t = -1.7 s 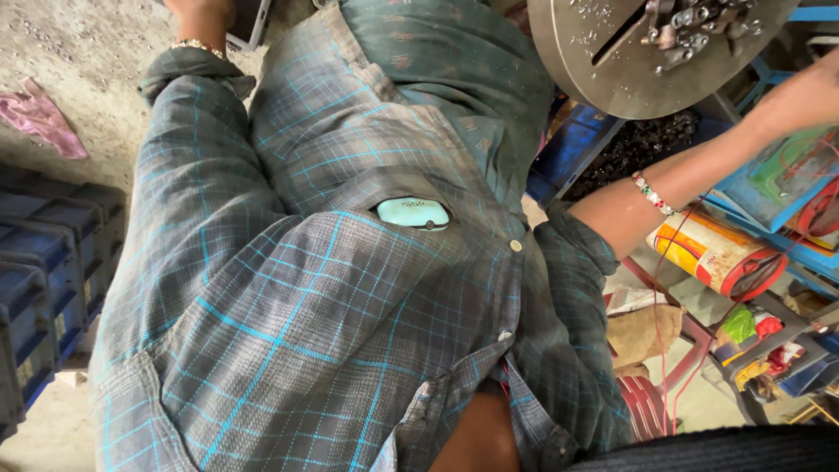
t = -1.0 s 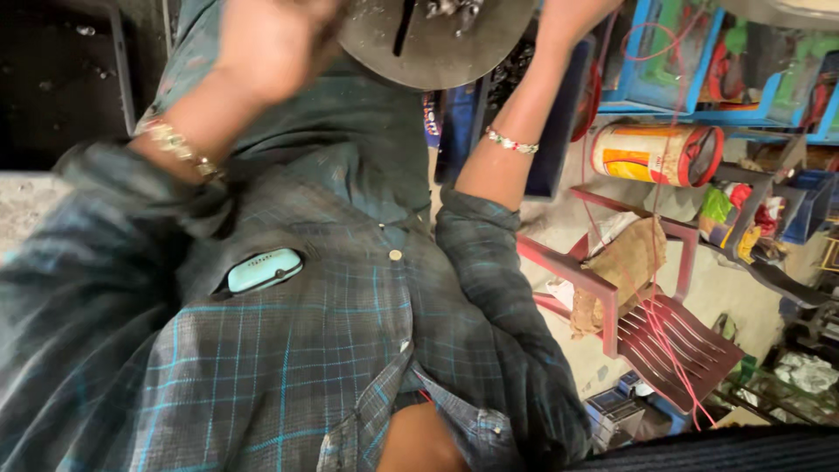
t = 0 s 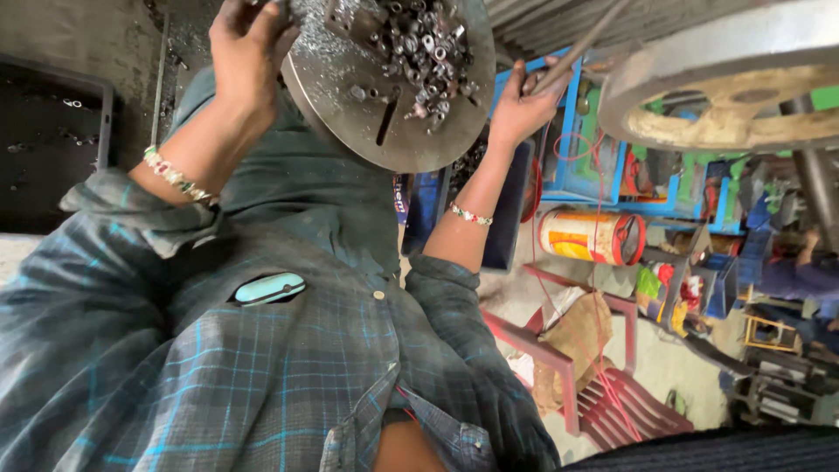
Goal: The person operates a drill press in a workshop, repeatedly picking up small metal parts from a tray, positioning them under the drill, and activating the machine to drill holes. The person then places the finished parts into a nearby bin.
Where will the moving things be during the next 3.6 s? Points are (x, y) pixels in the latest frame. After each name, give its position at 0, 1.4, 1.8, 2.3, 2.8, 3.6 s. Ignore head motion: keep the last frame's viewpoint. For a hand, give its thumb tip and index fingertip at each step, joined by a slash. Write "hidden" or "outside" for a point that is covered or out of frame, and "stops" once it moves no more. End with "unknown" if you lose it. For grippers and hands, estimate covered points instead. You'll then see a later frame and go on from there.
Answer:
metal drill press feed lever: (579, 47) (677, 146) (638, 94) (593, 34) (591, 28) (669, 140)
small metal ring fitting: (281, 10) outside outside hidden hidden hidden
small metal ring fitting: hidden hidden hidden hidden outside (331, 3)
left hand: (273, 9)/outside outside outside outside outside outside
right hand: (519, 63)/(550, 59) outside (550, 15)/(586, 10) (526, 67)/(547, 59) (523, 60)/(543, 51) outside

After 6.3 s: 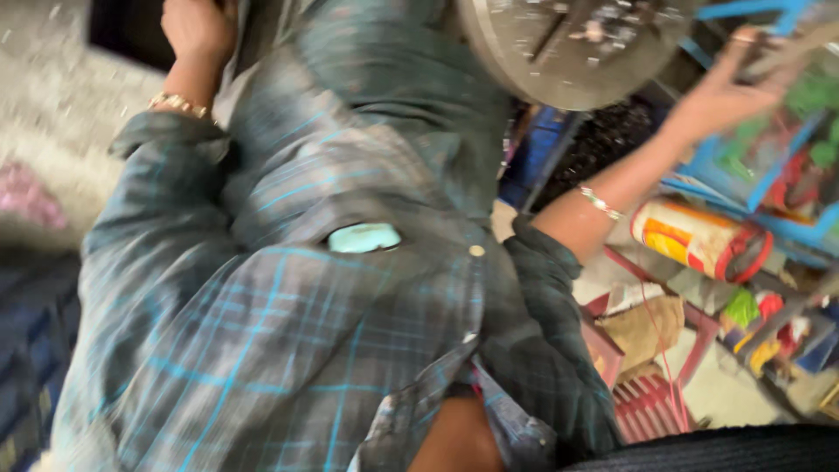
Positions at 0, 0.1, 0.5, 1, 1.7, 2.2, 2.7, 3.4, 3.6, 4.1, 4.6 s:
metal drill press feed lever: (793, 52) (784, 48) (756, 99) (737, 103) (726, 92) (722, 100) (723, 102) (720, 106) (721, 105) (715, 105) (751, 88)
right hand: (748, 32)/(779, 40) (740, 33)/(759, 37) (729, 69)/(736, 100) (718, 66)/(738, 87) (699, 64)/(726, 85) (700, 67)/(727, 89) (702, 72)/(737, 86) (700, 76)/(725, 92) (701, 77)/(727, 90) (701, 70)/(717, 99) (712, 68)/(730, 93)

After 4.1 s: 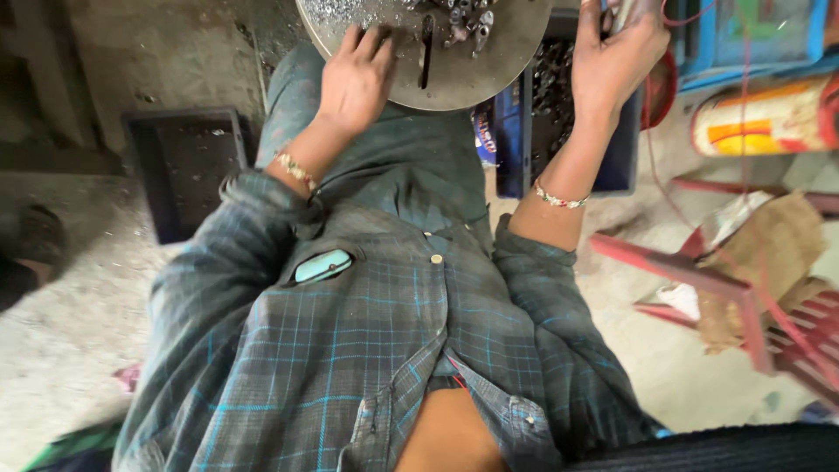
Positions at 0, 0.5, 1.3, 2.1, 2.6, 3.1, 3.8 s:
metal drill press feed lever: (624, 13) outside outside outside outside outside outside
small metal ring fitting: hidden (338, 28) outside outside outside hidden hidden
left hand: (387, 66)/(387, 39) (335, 14)/(328, 2) outside outside outside unknown
right hand: outside/(622, 8) outside outside outside outside outside outside

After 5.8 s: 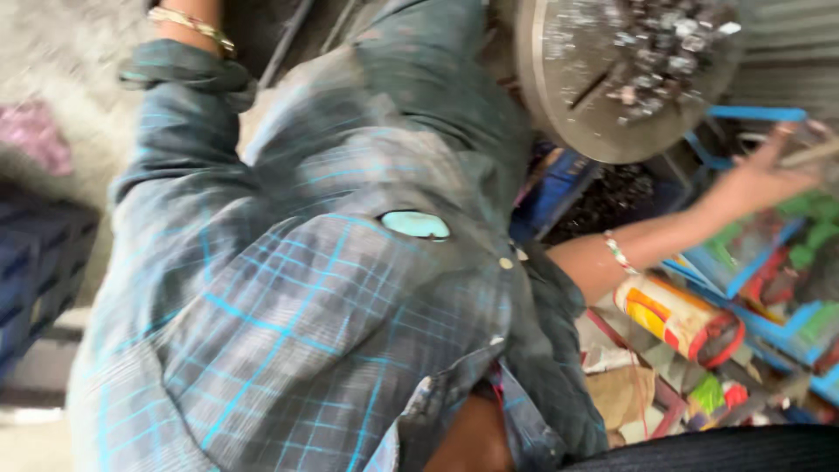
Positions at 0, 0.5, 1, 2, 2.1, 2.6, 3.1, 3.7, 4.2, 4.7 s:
metal drill press feed lever: (813, 153) hidden hidden hidden hidden hidden hidden outside (831, 138) hidden
small metal ring fitting: hidden hidden hidden hidden hidden (560, 18) outside outside outside hidden

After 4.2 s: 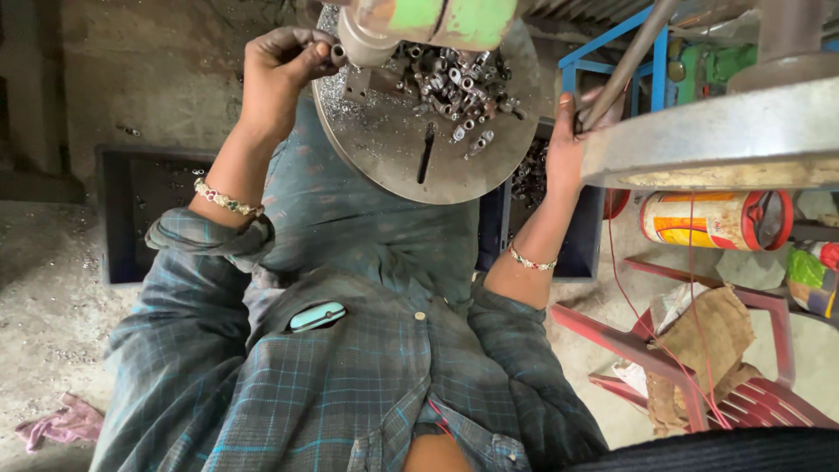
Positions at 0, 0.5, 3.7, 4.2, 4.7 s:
metal drill press feed lever: (629, 63) hidden hidden (582, 90) (584, 87)
left hand: (324, 43)/(329, 42) (327, 48)/(331, 47) (368, 157)/(368, 145) (445, 139)/(453, 119) (457, 123)/(466, 107)

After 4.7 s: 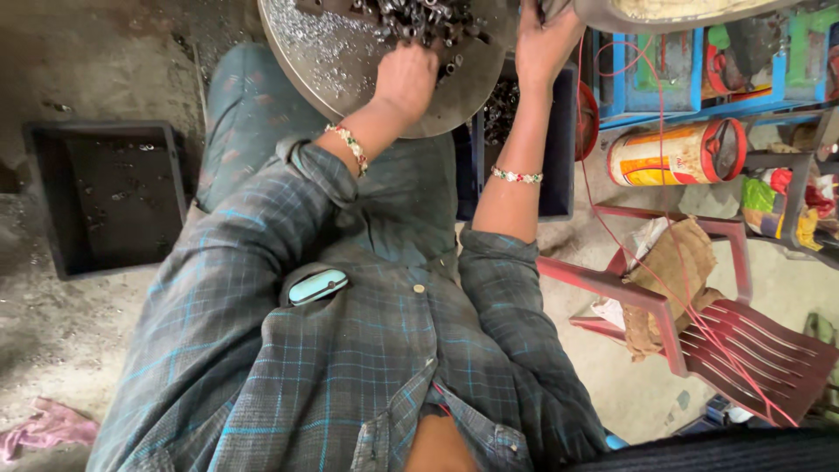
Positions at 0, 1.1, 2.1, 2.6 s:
metal drill press feed lever: (551, 8) outside outside outside
left hand: (425, 59)/(432, 41) outside outside outside
right hand: outside (539, 0)/outside outside outside

